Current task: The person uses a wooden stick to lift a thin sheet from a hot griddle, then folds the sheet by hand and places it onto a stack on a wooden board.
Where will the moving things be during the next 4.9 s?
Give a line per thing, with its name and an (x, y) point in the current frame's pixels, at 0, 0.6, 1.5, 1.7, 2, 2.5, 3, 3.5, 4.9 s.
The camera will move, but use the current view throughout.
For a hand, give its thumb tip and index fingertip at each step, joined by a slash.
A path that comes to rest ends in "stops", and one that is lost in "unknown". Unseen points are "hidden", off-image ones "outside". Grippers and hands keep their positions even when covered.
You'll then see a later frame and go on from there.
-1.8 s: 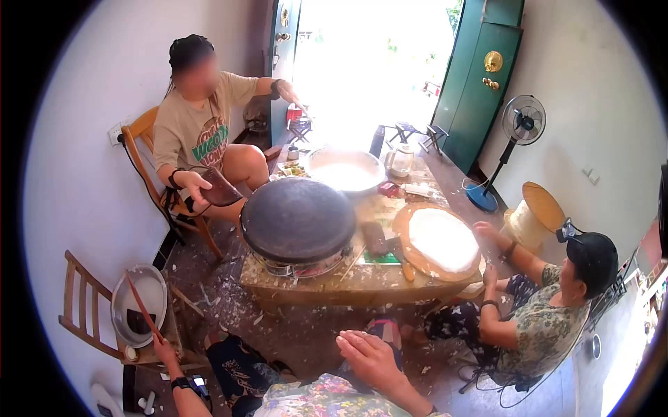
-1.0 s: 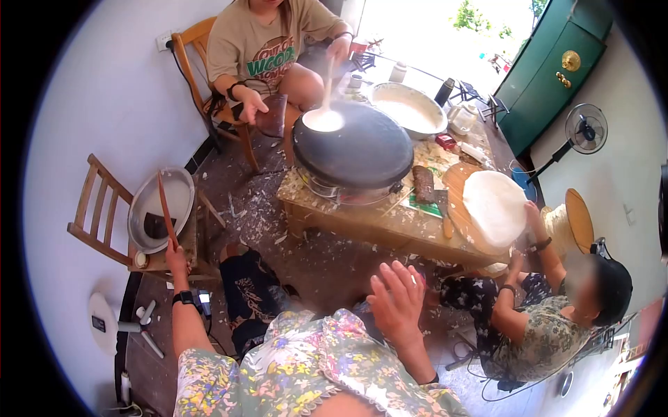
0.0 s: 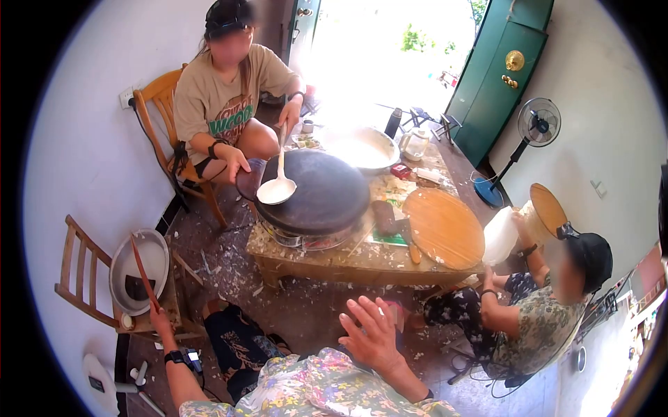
long flat wooden stick: (144, 274) (144, 275) (143, 275) (144, 276) (144, 275) (144, 276) (147, 275) (144, 279) (360, 345)
left hand: (161, 308)/(151, 300) (158, 307)/(149, 298) (157, 308)/(149, 299) (157, 309)/(150, 300) (157, 308)/(149, 300) (157, 310)/(151, 300) (160, 309)/(152, 299) (157, 316)/(150, 306) (299, 371)/(307, 356)
right hand: (341, 339)/(342, 317) (337, 346)/(341, 329) (327, 351)/(328, 335) (328, 351)/(330, 335) (331, 351)/(333, 334) (331, 354)/(337, 336) (345, 341)/(340, 335) (340, 345)/(337, 338) (349, 359)/(344, 347)

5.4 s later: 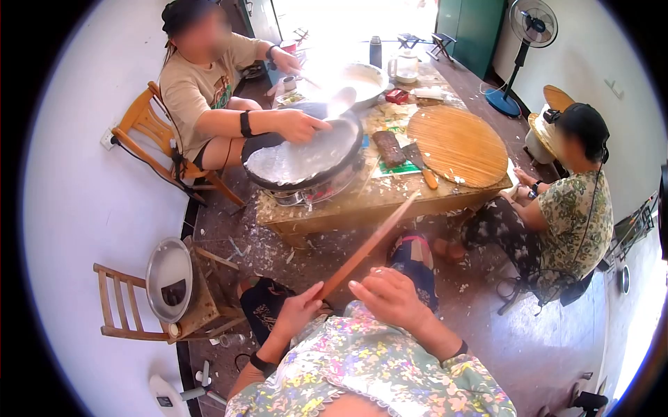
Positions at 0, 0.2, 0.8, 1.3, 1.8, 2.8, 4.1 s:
long flat wooden stick: (366, 247) (353, 217) (376, 237) (363, 251) (355, 254) (350, 254) (344, 257)
left hand: (320, 302)/(320, 280) (323, 274)/(322, 255) (326, 290)/(331, 272) (319, 305)/(322, 288) (313, 307)/(317, 290) (310, 310)/(314, 294) (307, 311)/(311, 296)
right hand: (364, 296)/(354, 284) (367, 297)/(357, 285) (368, 296)/(359, 286) (356, 295)/(343, 286) (348, 294)/(336, 282) stops

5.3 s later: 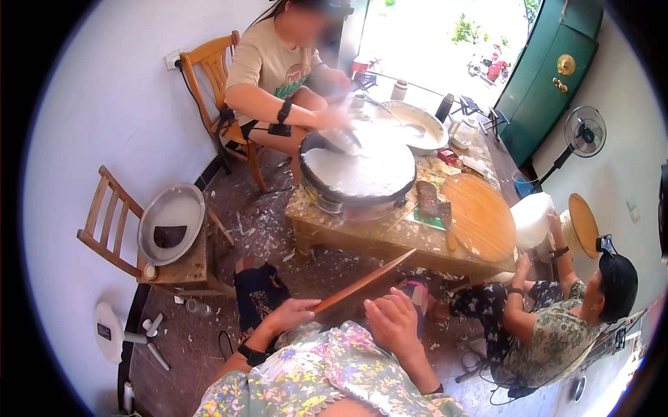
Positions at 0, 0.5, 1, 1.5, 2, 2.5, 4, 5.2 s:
right hand: (371, 313)/(367, 304) (371, 312)/(368, 305) (372, 311)/(369, 305) (373, 313)/(370, 305) (373, 314)/(370, 305) (375, 311)/(374, 297) (366, 313)/(369, 298) (426, 300)/(425, 281)

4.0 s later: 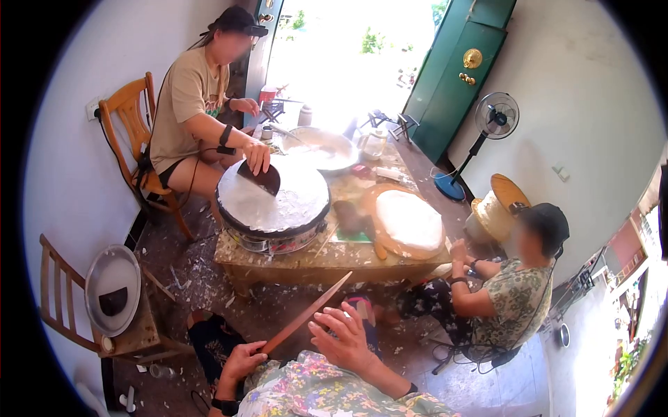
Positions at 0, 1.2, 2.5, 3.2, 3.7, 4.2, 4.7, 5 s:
long flat wooden stick: (306, 315) (308, 312) (257, 294) (256, 284) (235, 287) (229, 291) (266, 279) (281, 272)
left hand: (266, 358)/(266, 345) (264, 351)/(267, 347) (237, 359)/(227, 345) (238, 350)/(229, 334) (223, 353)/(213, 338) (220, 360)/(210, 346) (244, 342)/(237, 328) (257, 332)/(250, 318)
right hand: (315, 339)/(312, 324) (366, 313)/(360, 296) (282, 314)/(276, 280) (267, 300)/(265, 269) (246, 303)/(242, 272) (238, 303)/(233, 273) (273, 282)/(275, 259) (288, 274)/(293, 253)

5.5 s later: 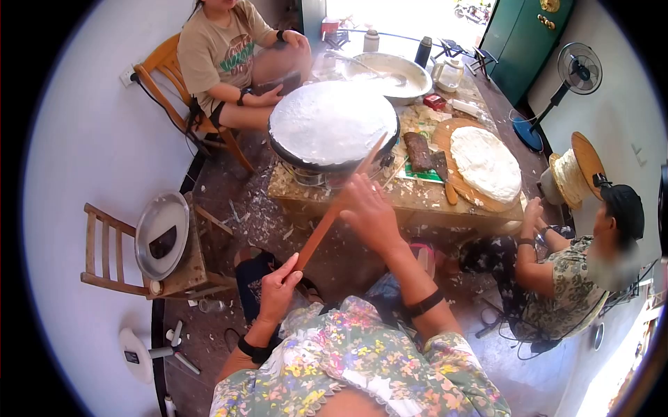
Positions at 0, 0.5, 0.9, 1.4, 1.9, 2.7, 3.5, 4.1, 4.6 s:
long flat wooden stick: (337, 205) (319, 210) (330, 209) (288, 217) (299, 213) (254, 242) (164, 234) (162, 250) (162, 250)
left hand: (299, 274)/(294, 255) (287, 281)/(282, 263) (296, 279)/(291, 258) (265, 299)/(256, 279) (270, 293)/(262, 274) (247, 320)/(240, 306) (177, 272)/(175, 270) (231, 265)/(221, 250) (287, 279)/(286, 262)
right hand: (342, 212)/(352, 183) (328, 214)/(334, 189) (337, 217)/(345, 189) (295, 229)/(297, 200) (302, 224)/(310, 194) (264, 272)/(254, 247) (419, 283)/(422, 264) (369, 287)/(364, 269) (367, 293)/(361, 276)

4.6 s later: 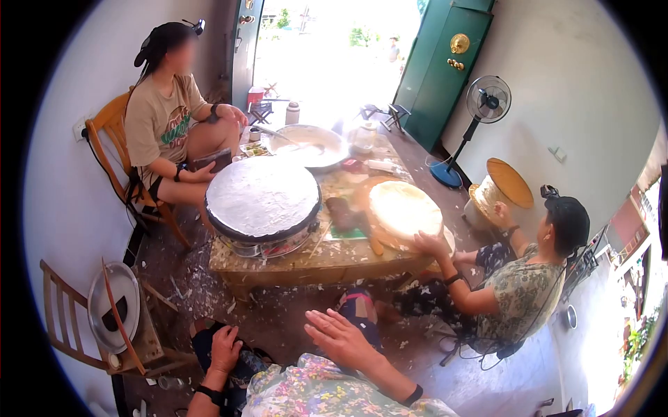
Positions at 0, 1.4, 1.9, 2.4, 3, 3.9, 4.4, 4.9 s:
left hand: (241, 345)/(237, 330) (258, 354)/(261, 342) (265, 348)/(269, 337) (262, 349)/(268, 340) (253, 348)/(256, 343) unknown
right hand: (318, 341)/(308, 326) (318, 354)/(310, 342) (332, 363)/(327, 350) (357, 373)/(352, 362) (343, 364)/(336, 356) unknown

